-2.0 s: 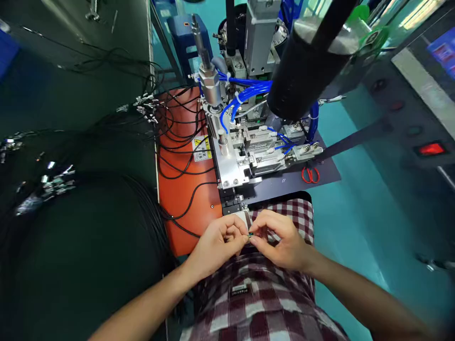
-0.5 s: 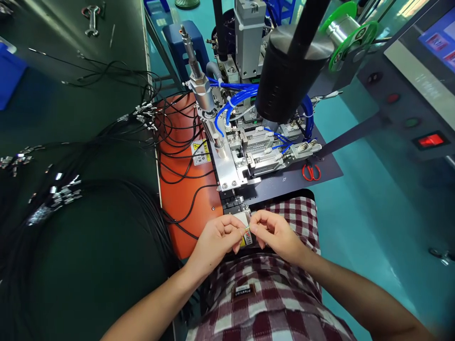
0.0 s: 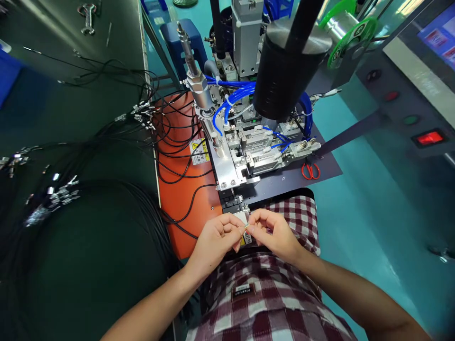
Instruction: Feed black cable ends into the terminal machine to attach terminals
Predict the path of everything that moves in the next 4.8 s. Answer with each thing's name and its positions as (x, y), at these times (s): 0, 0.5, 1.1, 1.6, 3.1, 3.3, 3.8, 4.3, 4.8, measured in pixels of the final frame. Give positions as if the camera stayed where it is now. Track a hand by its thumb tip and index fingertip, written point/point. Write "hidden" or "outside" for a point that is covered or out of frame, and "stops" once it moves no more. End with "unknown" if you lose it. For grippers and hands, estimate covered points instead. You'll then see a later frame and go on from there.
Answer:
left hand: (248, 226)/(245, 233) (247, 224)/(243, 232) (248, 226)/(244, 234) (247, 224)/(244, 227) (228, 209)/(238, 199) stops
right hand: (245, 227)/(250, 229) (251, 220)/(253, 224) (249, 220)/(256, 234) (249, 219)/(255, 231) (245, 194)/(249, 202) stops

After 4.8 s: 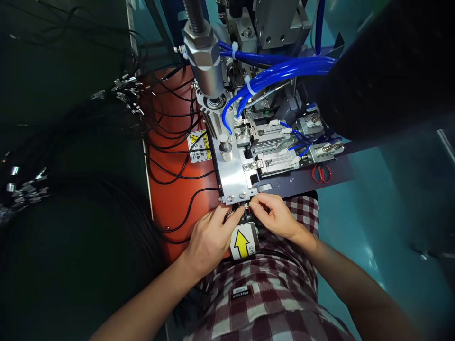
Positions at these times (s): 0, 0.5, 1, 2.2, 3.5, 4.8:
right hand: (251, 203)/(257, 213) (251, 202)/(256, 213) (251, 202)/(257, 213) (249, 201)/(254, 212) (247, 205)/(245, 206) (254, 211)/(253, 214)

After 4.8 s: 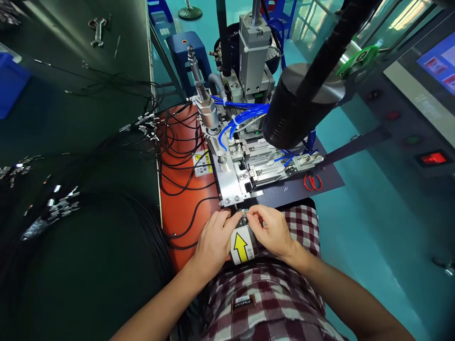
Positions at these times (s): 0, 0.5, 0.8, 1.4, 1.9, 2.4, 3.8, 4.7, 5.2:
black cable: (183, 247) (184, 246) (184, 248) (185, 247) (187, 247) (185, 248) hidden (189, 212) (189, 212)
black cable: hidden hidden hidden hidden hidden hidden (167, 223) (210, 277) (179, 253)
left hand: (230, 226)/(241, 213) (232, 226)/(241, 212) (230, 226)/(240, 213) (233, 226)/(240, 213) (228, 229)/(240, 213) (225, 239)/(229, 220) (210, 208)/(215, 193) (190, 280)/(207, 264) (241, 243)/(247, 248)
right hand: (250, 214)/(249, 218) (248, 206)/(250, 213) (244, 207)/(251, 215) (245, 207)/(252, 215) (248, 205)/(250, 214) (245, 208)/(250, 213) (273, 215)/(271, 221) (254, 258)/(236, 263) (254, 232)/(251, 227)

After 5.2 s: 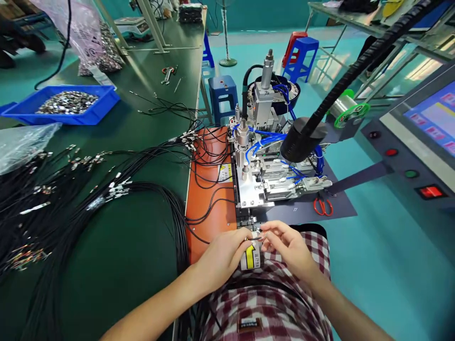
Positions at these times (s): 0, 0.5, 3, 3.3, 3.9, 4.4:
black cable: (200, 238) (202, 237) (208, 234) (205, 235) stops
left hand: (250, 240)/(255, 247) (254, 234)/(259, 232) (254, 239)/(260, 233) (251, 238)/(255, 224) (251, 235)/(256, 224) (254, 234)/(256, 230)
right hand: (263, 234)/(260, 230) (265, 228)/(265, 236) (283, 289)/(264, 280) unknown

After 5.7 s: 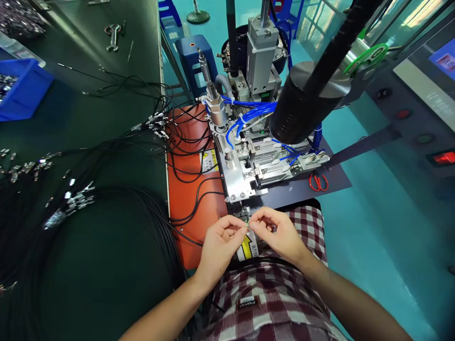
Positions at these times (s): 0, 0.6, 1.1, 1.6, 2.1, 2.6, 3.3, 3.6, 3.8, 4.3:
left hand: (248, 227)/(245, 229) (249, 226)/(246, 228) (250, 233)/(251, 234) (251, 235)/(251, 233) (252, 238)/(247, 234) (254, 246)/(249, 247) (245, 226)/(242, 232) (248, 229)/(244, 235) (247, 227)/(242, 233) (250, 230)/(245, 235)
right hand: (250, 222)/(251, 227) (253, 227)/(254, 227) (254, 232)/(254, 236) (256, 227)/(260, 234) (252, 233)/(256, 236) (252, 243)/(255, 243) (249, 230)/(251, 234) (249, 227)/(253, 234) stops

